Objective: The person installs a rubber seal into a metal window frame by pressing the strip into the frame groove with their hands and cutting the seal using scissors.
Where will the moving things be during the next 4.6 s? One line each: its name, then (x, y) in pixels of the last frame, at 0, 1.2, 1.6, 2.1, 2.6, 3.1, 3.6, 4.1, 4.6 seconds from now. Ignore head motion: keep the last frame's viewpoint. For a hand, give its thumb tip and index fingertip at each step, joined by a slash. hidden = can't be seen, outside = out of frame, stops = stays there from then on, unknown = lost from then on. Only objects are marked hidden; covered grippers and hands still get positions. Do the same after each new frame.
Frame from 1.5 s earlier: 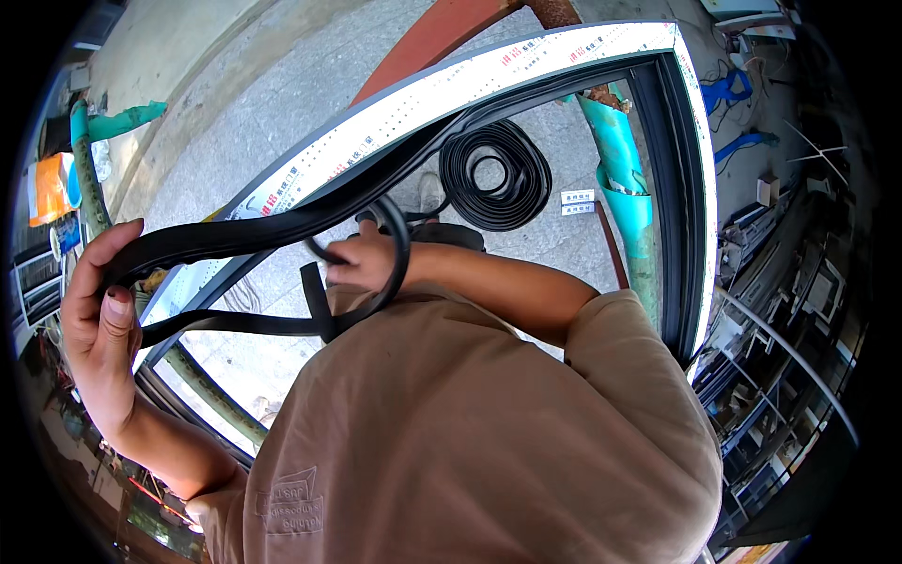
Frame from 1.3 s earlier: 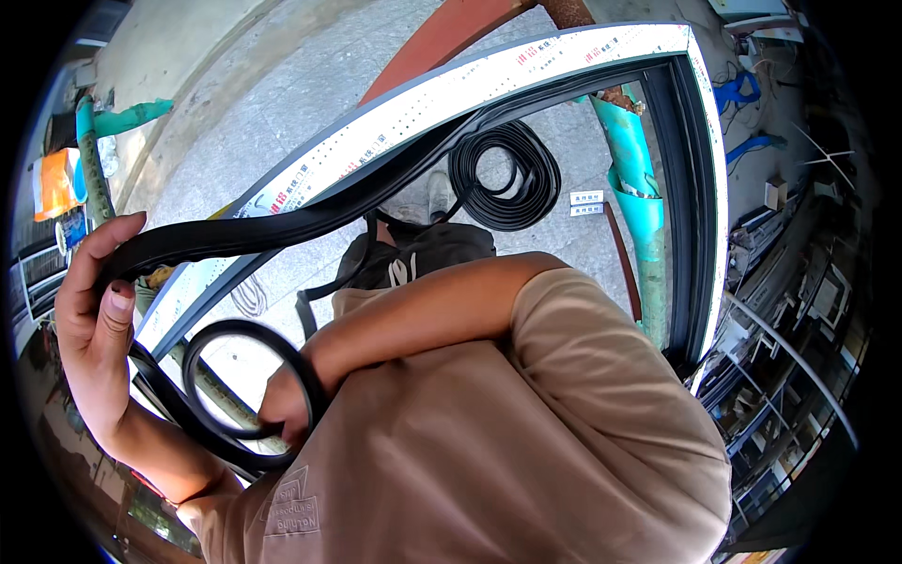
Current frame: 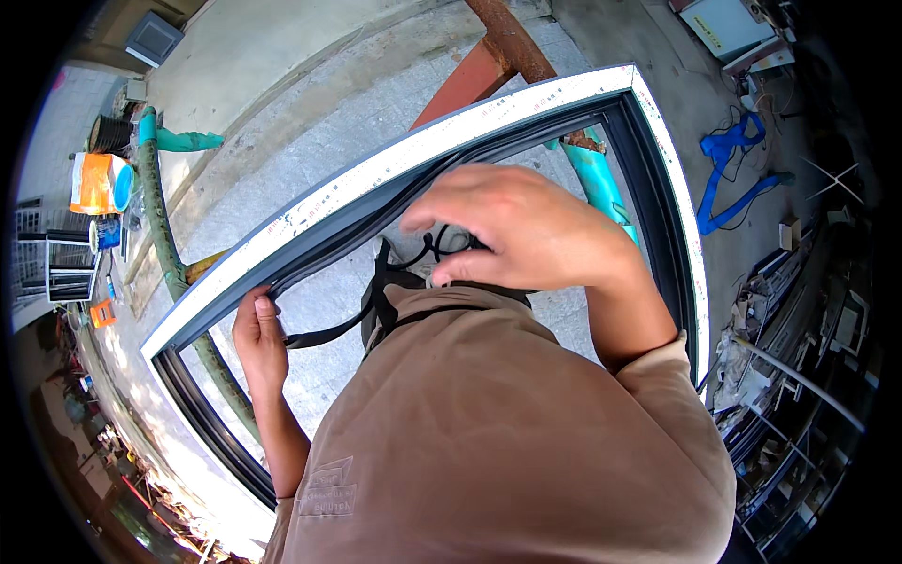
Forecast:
black rubber seal strip: (338, 245) (356, 223) (350, 226) (345, 236) (341, 240) (326, 237) (324, 236) (321, 233) (308, 243)
left hand: (261, 295)/(271, 290) (265, 273)/(288, 298) (266, 273)/(288, 300) (274, 281)/(296, 307) (281, 286)/(303, 312) (276, 282)/(300, 305) (271, 284)/(297, 304) (268, 278)/(293, 300) (263, 272)/(287, 294)
right hand: (444, 272)/(422, 221) (503, 154)/(491, 87) (455, 168)/(455, 106) (449, 159)/(454, 107) (434, 168)/(442, 113) (424, 184)/(414, 124) (427, 179)/(416, 122) (404, 192)/(397, 130) (386, 205)/(367, 145)

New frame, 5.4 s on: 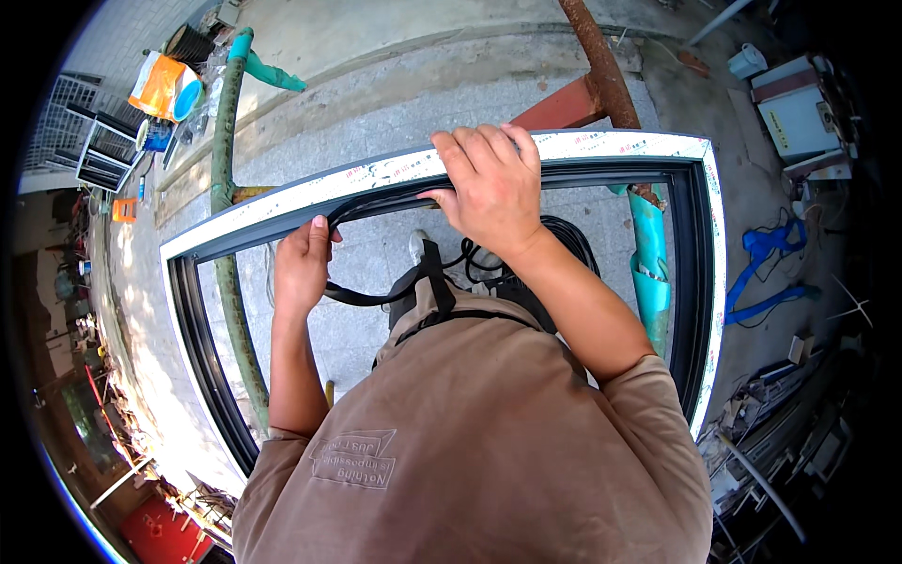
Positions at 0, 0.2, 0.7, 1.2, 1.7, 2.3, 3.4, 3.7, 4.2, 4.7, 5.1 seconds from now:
black rubber seal strip: (369, 203) (365, 203) (363, 203) (379, 198) (373, 199) (366, 206) (358, 213) (368, 210) (369, 204) (365, 203) (349, 225)
left hand: (318, 216)/(333, 245) (320, 216)/(333, 245) (313, 212)/(328, 240) (302, 205)/(319, 233) (296, 198)/(312, 229) (304, 203)/(320, 234) (336, 205)/(345, 226) (344, 205)/(350, 227) (350, 201)/(357, 218) (353, 204)/(359, 215) (356, 259)/(337, 237)
right hand: (429, 196)/(440, 137) (419, 200)/(426, 139) (409, 195)/(410, 141) (501, 182)/(513, 126) (557, 171)/(574, 120) (512, 175)/(509, 126) (397, 206)/(385, 150) (406, 202)/(390, 150) (388, 203)/(364, 158) (377, 203)/(338, 161) (386, 202)/(341, 161)

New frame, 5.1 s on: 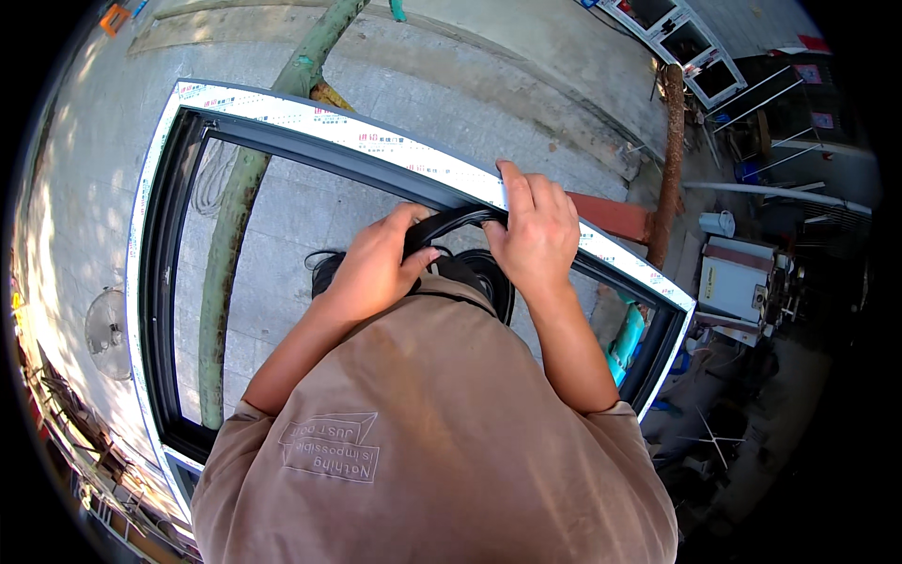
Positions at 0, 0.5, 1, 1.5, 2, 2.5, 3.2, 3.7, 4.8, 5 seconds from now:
black rubber seal strip: (451, 219) (418, 231) (397, 209) (342, 210) (337, 178) (365, 182) (361, 176) (359, 171) (344, 161) (341, 157)
left hand: (431, 251)/(423, 218) (370, 256)/(362, 244) (349, 237)/(347, 229) (248, 229)/(280, 249) (287, 207)/(286, 184) (293, 196)/(294, 189) (297, 186)/(294, 190) (297, 183)/(299, 180) (298, 168)/(299, 167) (302, 162)/(301, 164)
right hand: (497, 220)/(503, 165) (507, 226)/(510, 167) (504, 227)/(510, 166) (502, 220)/(513, 163) (496, 216)/(512, 162) (488, 218)/(513, 163) (482, 209)/(518, 177) (469, 197)/(507, 168) (414, 173)/(453, 140) (402, 168)/(442, 138)

